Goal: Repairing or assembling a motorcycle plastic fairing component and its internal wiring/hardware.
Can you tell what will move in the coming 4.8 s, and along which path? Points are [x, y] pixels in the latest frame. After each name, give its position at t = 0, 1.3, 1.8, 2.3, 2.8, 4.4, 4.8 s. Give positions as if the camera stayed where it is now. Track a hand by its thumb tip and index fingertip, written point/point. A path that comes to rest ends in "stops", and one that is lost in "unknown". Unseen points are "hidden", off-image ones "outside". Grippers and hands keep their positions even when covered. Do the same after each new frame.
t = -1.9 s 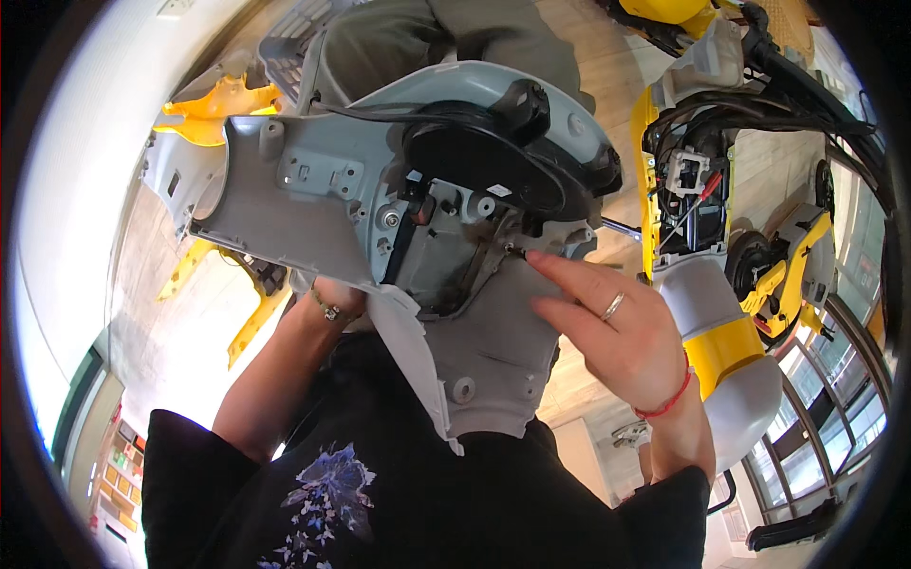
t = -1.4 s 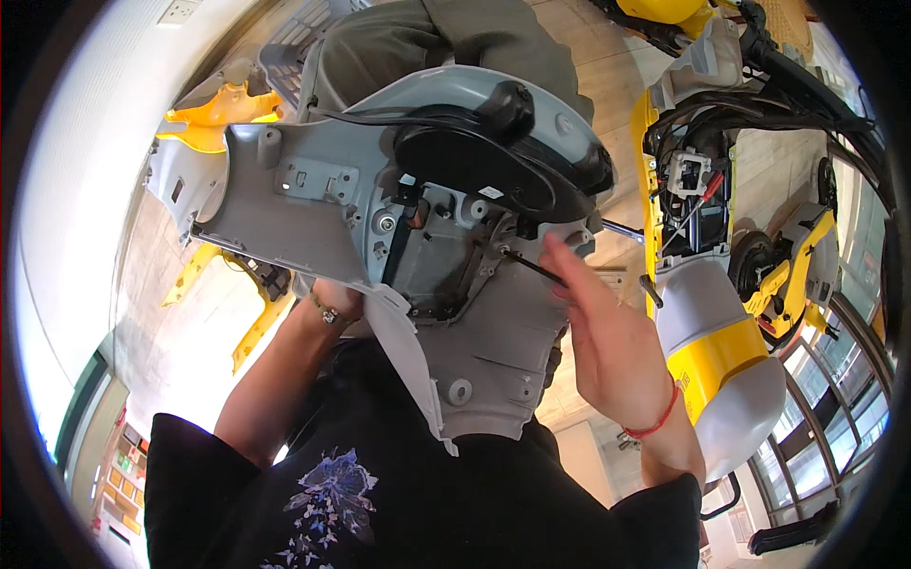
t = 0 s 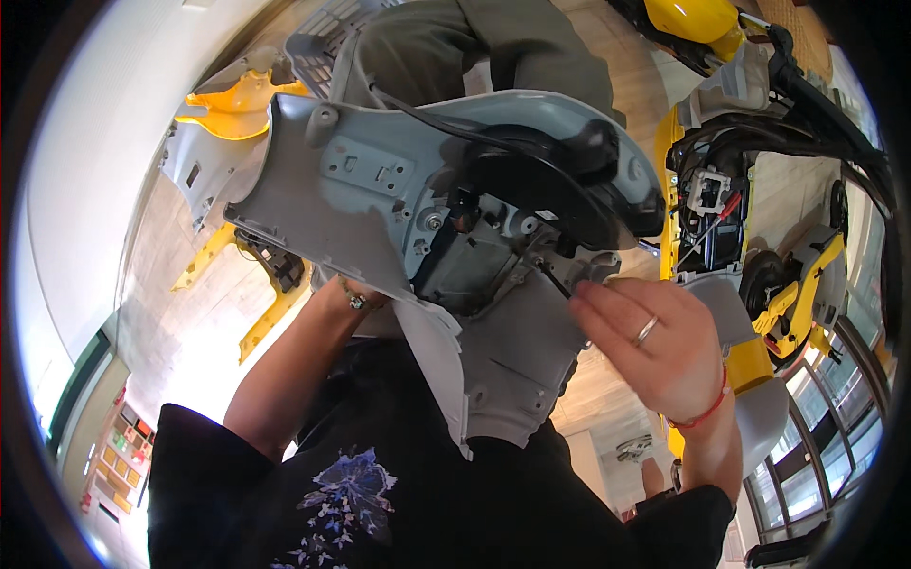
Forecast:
black hex key: [562, 289] [566, 283] [587, 284] [580, 283] [573, 292] [591, 283] [587, 306]
left hand: [404, 222]/[443, 182] [384, 206]/[433, 182] [405, 209]/[442, 187] [398, 208]/[441, 184] [416, 212]/[447, 193] stops
right hand: [611, 335]/[588, 301] [589, 348]/[577, 326] [596, 337]/[604, 256] [595, 337]/[593, 285] [622, 332]/[597, 291] [610, 331]/[605, 278] [631, 331]/[606, 297]

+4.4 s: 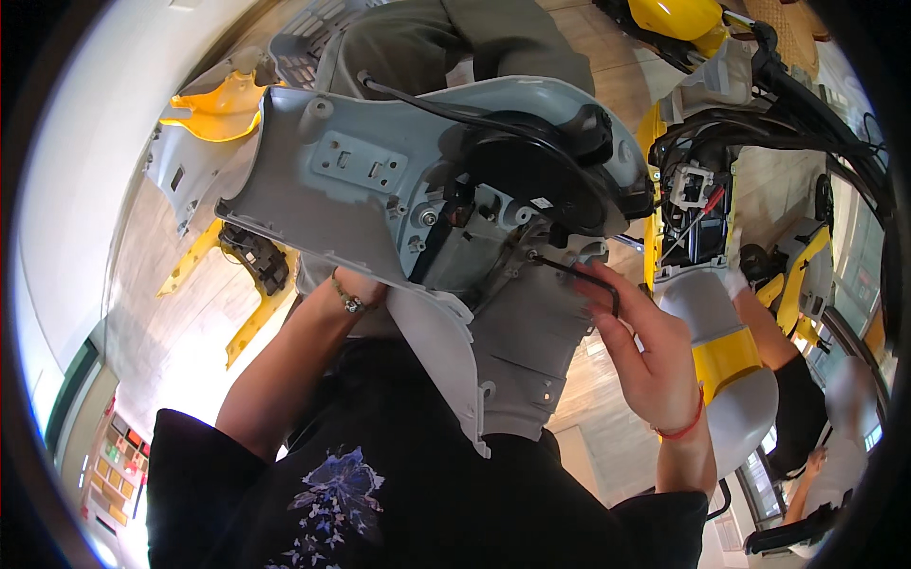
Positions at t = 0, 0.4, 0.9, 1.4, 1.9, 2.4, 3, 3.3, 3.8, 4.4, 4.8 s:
black hex key: [582, 276] [578, 298] [584, 298] [581, 296] [560, 280] [582, 290] [581, 268] [582, 264] [584, 274] [569, 277] [592, 281]
left hand: [402, 207]/[437, 180] [405, 209]/[441, 182] [390, 210]/[429, 186] [397, 211]/[435, 187] [401, 199]/[437, 180] [377, 205]/[415, 186] [379, 187]/[417, 170] [394, 183]/[432, 169] [380, 203]/[419, 189] [402, 191]/[438, 180] [394, 188]/[431, 179]
right hand: [602, 323]/[596, 271] [622, 323]/[597, 290] [604, 327]/[617, 265] [583, 350]/[574, 330] [600, 336]/[570, 304] [591, 311]/[581, 273] [601, 285]/[603, 258] [607, 283]/[607, 261] [619, 280]/[609, 261] [598, 333]/[579, 314] [604, 327]/[595, 271]

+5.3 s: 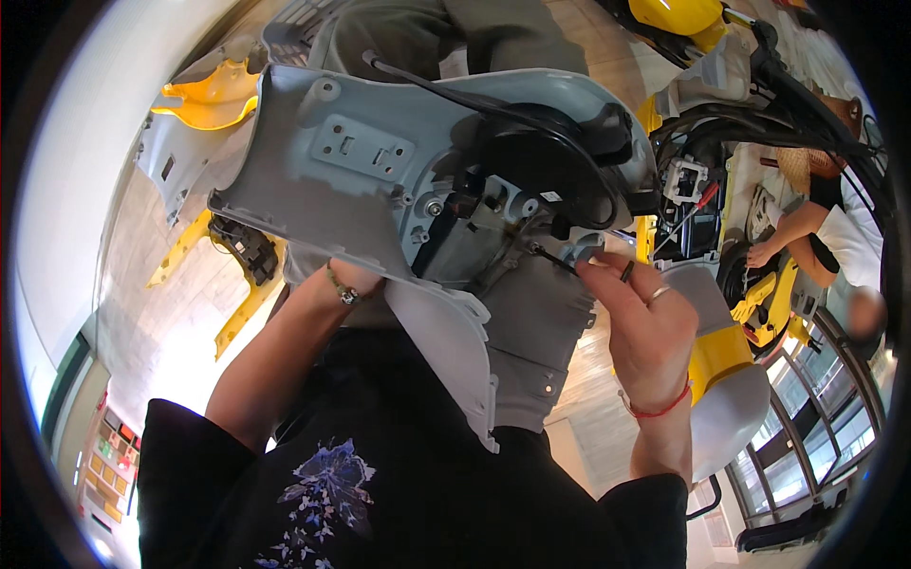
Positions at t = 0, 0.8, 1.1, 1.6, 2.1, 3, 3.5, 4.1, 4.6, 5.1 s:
grey plastic fairing with cable: [443, 230] [442, 231] [439, 227] [440, 232] [444, 246] [470, 361] [466, 362] [473, 356] [483, 216] [486, 185]
black hex key: [569, 269] [583, 270] [581, 272] [586, 273] [642, 317] hidden hidden hidden hidden hidden
small metal bolt: [534, 248] [535, 248] [533, 246] [538, 251] [538, 251] hidden hidden hidden [524, 265] [418, 327]
left hand: [392, 179]/[428, 172] [382, 183]/[416, 179] [377, 188]/[409, 184] [381, 187]/[410, 185] [374, 199]/[401, 200] [443, 260]/[467, 271] [448, 255]/[469, 269] [439, 287]/[453, 302] [382, 214]/[395, 234] [387, 236]/[441, 281]
right hand: [602, 299]/[588, 269] [594, 313]/[573, 280] [604, 315]/[581, 274] [626, 302]/[613, 296] [662, 266]/[653, 272] [563, 295]/[572, 269] [566, 300]/[568, 273] [563, 300]/[572, 272] [518, 280]/[533, 266] [432, 341]/[433, 312]

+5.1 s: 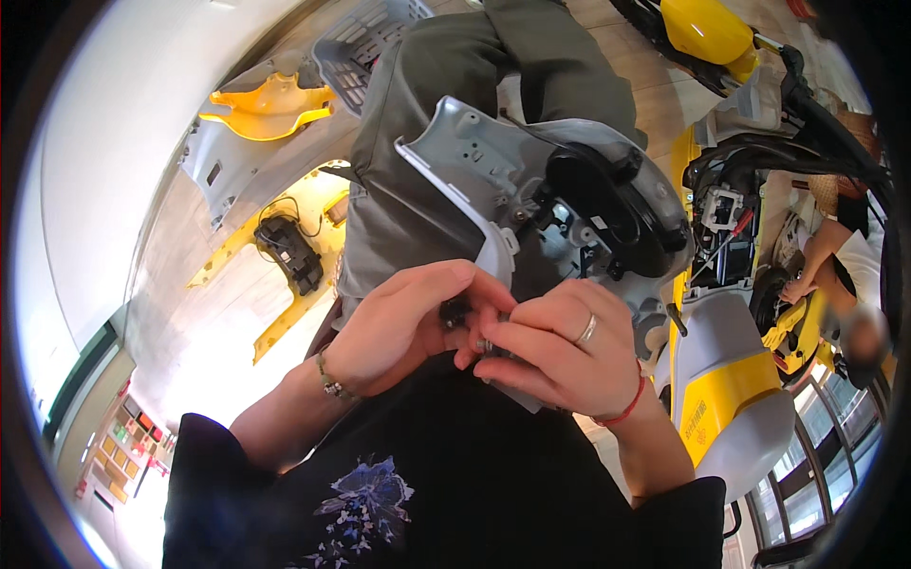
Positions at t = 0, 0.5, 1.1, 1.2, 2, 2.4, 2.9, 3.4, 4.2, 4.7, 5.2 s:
grey plastic fairing with cable: [548, 220] [548, 220] [548, 235] [547, 234] [517, 265] [519, 269] hidden hidden hidden hidden [529, 274]
black hex key: hidden hidden hidden hidden [619, 350] [574, 306] [582, 318] [592, 334] [594, 333] [598, 346] [600, 347]
small metal bolt: [484, 344] [460, 316] hidden hidden hidden hidden hidden hidden hidden hidden hidden
left hand: [459, 260]/[503, 303] [475, 261]/[510, 296] [468, 230]/[485, 230] [486, 218]/[503, 217] [504, 279]/[525, 246] [509, 289]/[528, 247] unknown
right hand: [492, 358]/[499, 331] [487, 351]/[487, 327] [509, 371]/[493, 355] [508, 374]/[490, 360] [586, 338]/[595, 322] [592, 324]/[587, 302] [590, 341]/[578, 316] [576, 343]/[574, 318] [588, 342]/[587, 320] [575, 346]/[580, 324] [578, 346]/[584, 317]

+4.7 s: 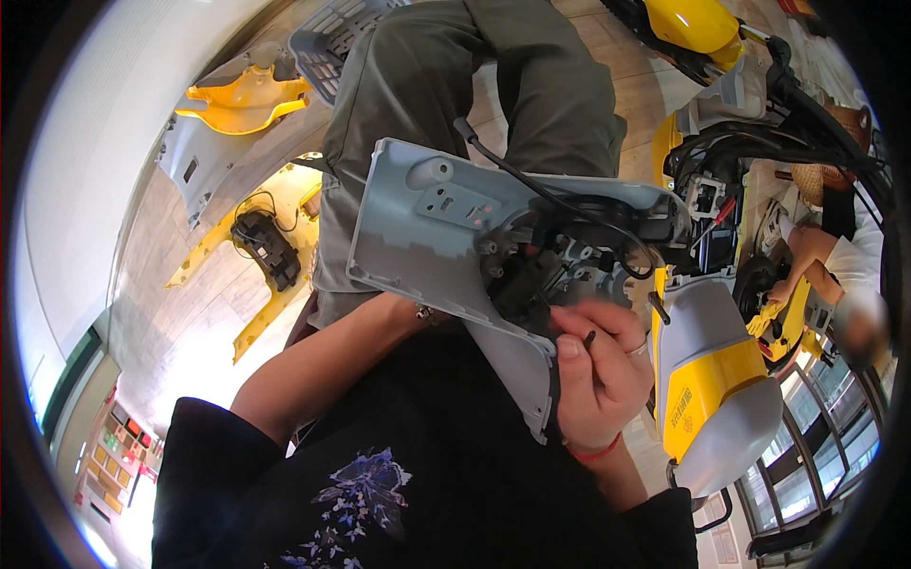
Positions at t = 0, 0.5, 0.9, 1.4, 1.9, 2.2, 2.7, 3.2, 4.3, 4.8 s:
grey plastic fairing with cable: hidden [508, 263] [515, 261] [524, 248] [507, 249] [509, 278] [512, 264] [506, 257] [521, 257] [521, 251]
black hex key: [581, 337] [584, 337] [572, 311] [560, 287] [577, 286] [572, 318] [563, 301] [548, 297] [563, 300] [545, 287]
right hand: [557, 337]/[562, 314] [560, 337]/[566, 307] [582, 357]/[561, 325] [596, 356]/[576, 336] [569, 356]/[564, 329] [589, 349]/[596, 322] [588, 337]/[590, 323] [569, 353]/[569, 321] [596, 345]/[585, 305] [590, 357]/[561, 304]

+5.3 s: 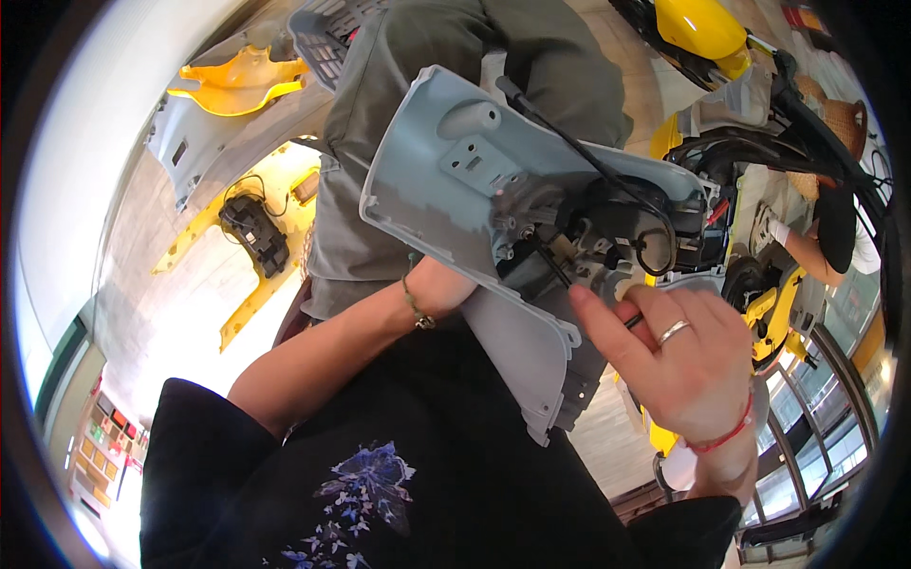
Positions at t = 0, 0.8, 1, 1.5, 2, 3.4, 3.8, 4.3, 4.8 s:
grey plastic fairing with cable: [520, 238] [516, 237] [509, 240] [511, 239] [520, 238] [510, 246] [502, 249] stops
black hex key: [564, 279] [594, 290] [591, 290] [584, 304] [578, 292] [579, 303] [563, 293] [583, 308] [569, 284]
left hand: [495, 245]/[514, 219] [488, 256]/[509, 226] [483, 258]/[505, 230] [467, 250]/[491, 222] [474, 254]/[497, 225] [482, 255]/[501, 227] [483, 253]/[503, 226] [481, 252]/[501, 225] [482, 244]/[502, 217]
right hand: [635, 322]/[591, 294] [619, 319]/[651, 235] [615, 316]/[601, 268] [598, 379]/[577, 353] [623, 333]/[601, 319] [606, 376]/[582, 345] [599, 349]/[591, 307] [600, 336]/[585, 277] [600, 337]/[576, 297]

